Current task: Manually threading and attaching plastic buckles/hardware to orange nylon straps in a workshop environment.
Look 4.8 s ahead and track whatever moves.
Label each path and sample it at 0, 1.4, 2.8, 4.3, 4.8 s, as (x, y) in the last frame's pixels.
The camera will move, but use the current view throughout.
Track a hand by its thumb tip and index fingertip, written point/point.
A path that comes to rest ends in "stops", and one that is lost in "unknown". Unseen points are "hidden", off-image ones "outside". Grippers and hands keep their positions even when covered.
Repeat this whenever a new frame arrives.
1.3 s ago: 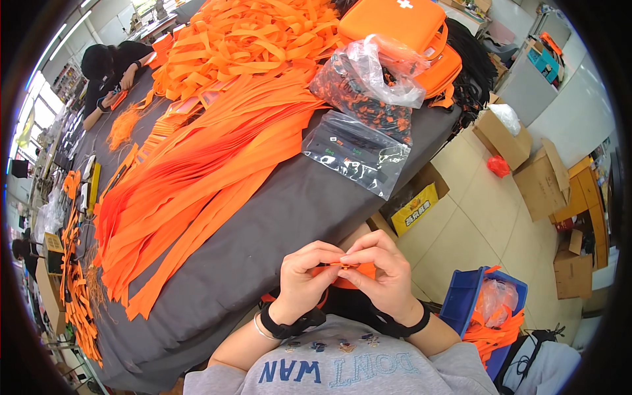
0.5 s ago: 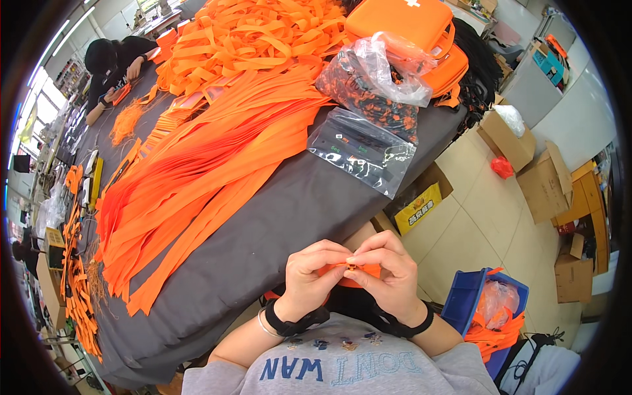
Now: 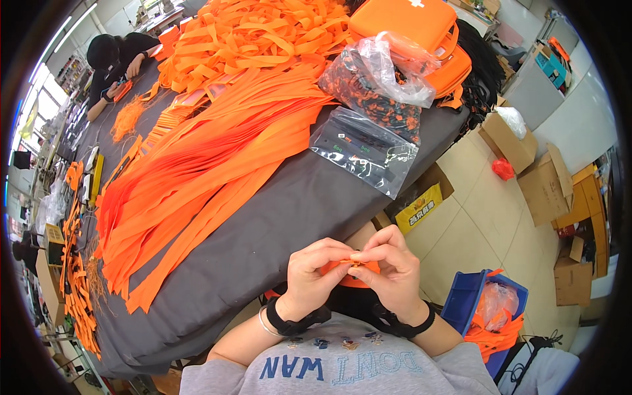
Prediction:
orange nylon strap: (357, 273) (353, 275) (358, 277) (389, 263) hidden
small black and orange zipper slider: (354, 264) (352, 261) (359, 270) (371, 254) hidden
left hand: (349, 264)/(354, 253) (344, 263)/(349, 257) (350, 264)/(354, 257) (328, 266)/(334, 255) (324, 267)/(333, 258)
right hand: (348, 270)/(354, 258) (347, 267)/(349, 256) (356, 254)/(356, 247) (520, 228)/(523, 225) (300, 168)/(294, 146)

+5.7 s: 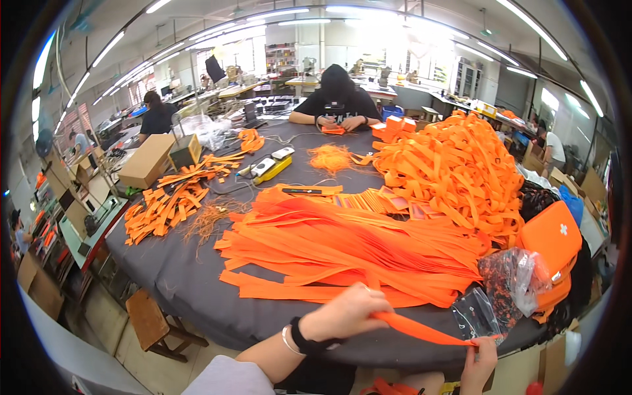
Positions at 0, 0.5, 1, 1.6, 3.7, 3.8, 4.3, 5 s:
orange nylon strap: (405, 325) (433, 347) (409, 337) (378, 356) hidden hidden (424, 368) (393, 370)
left hand: (385, 324)/(389, 313) (408, 363)/(428, 342) (453, 358)/(466, 334) (452, 365)/(461, 359) (441, 319)/(440, 317) (437, 308)/(438, 306) (434, 324)/(437, 318) (442, 301)/(448, 300)
right hand: (473, 347)/(474, 342) (471, 355)/(475, 347) (450, 373)/(457, 369) (461, 368)/(465, 362) outside unknown

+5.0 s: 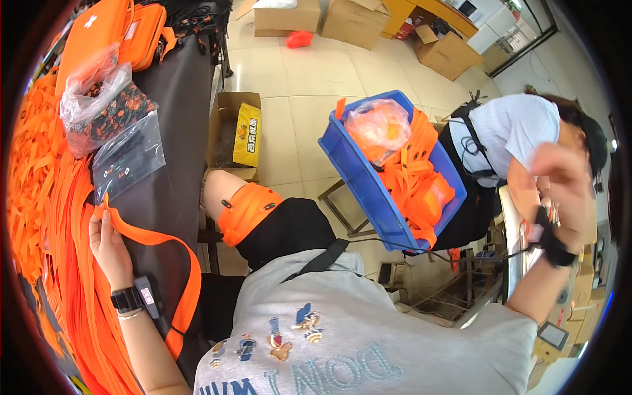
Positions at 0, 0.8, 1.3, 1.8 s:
orange nylon strap: (191, 259) (187, 242) hidden hidden
left hand: (101, 221)/(100, 213) (109, 209)/(107, 198) (111, 209)/(112, 196) (108, 219)/(110, 213)
right hand: (523, 185)/(517, 170) (559, 212)/(541, 159) unknown

